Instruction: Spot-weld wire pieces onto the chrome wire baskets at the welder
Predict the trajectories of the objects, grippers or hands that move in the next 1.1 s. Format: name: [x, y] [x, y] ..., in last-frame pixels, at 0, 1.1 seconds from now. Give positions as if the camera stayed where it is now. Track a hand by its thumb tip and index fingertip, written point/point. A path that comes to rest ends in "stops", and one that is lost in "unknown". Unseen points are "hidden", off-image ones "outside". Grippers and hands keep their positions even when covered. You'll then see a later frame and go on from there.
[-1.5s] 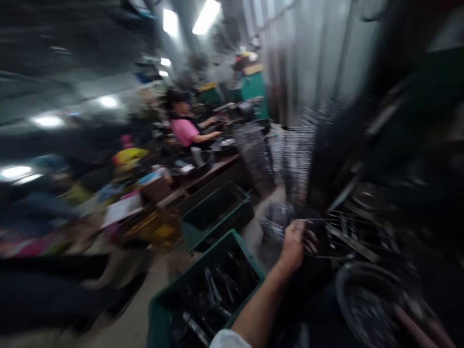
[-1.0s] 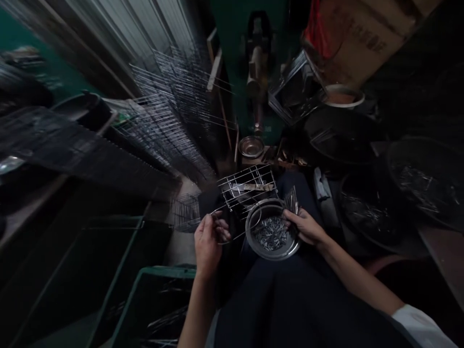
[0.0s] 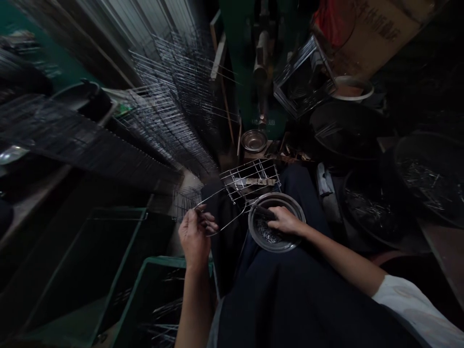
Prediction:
small dark magnet block: [265, 213] [295, 203]
left hand: [194, 210]/[205, 208] [261, 218]/[251, 206]
right hand: [268, 224]/[268, 221] [285, 213]/[288, 216]

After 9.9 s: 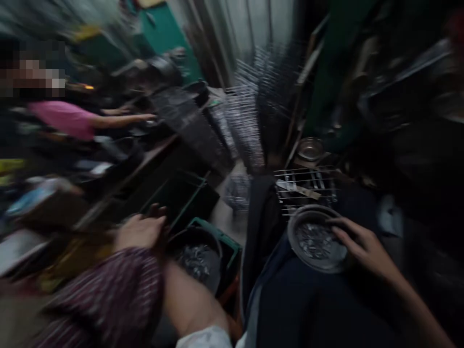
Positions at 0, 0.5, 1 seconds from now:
right hand: [334, 230]/[326, 224] [338, 240]/[356, 238] [340, 244]/[347, 240]

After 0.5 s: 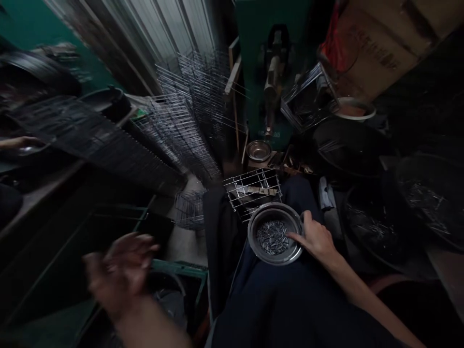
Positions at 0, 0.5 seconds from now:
left hand: [126, 238]/[160, 230] [117, 214]/[91, 214]

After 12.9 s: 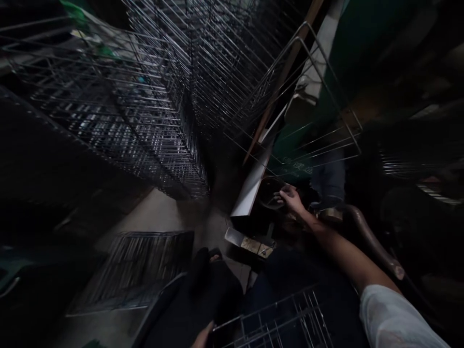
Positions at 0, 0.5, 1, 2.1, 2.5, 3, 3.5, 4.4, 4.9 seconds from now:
small bent wire piece: hidden [273, 223] outside hidden hidden hidden hidden hidden hidden
right hand: [279, 191]/[282, 190] [273, 218]/[273, 217] unknown

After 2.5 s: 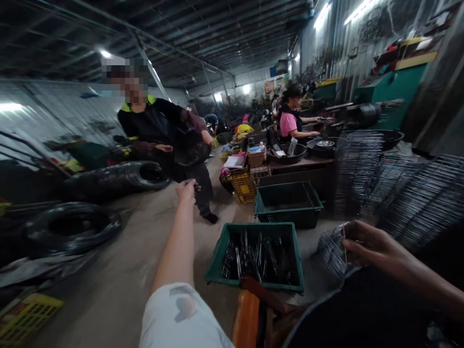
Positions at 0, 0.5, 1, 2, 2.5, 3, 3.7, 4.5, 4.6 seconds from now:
small dark magnet block: [194, 186] [141, 183] [187, 224] hidden hidden hidden [229, 222] stops
small bent wire piece: [344, 244] [334, 244] [333, 261] [375, 277] [376, 278] [393, 282] [349, 261] [339, 259] [339, 257]
left hand: [196, 180]/[196, 181] [150, 183]/[149, 182] [192, 222]/[192, 221] unknown
right hand: [343, 242]/[341, 238] [330, 239]/[332, 237] [326, 247]/[330, 246] [378, 264]/[376, 265] [373, 273]/[378, 273] [391, 280]/[382, 279] [350, 263]/[347, 269] [338, 277]/[348, 277] [338, 277]/[349, 278]

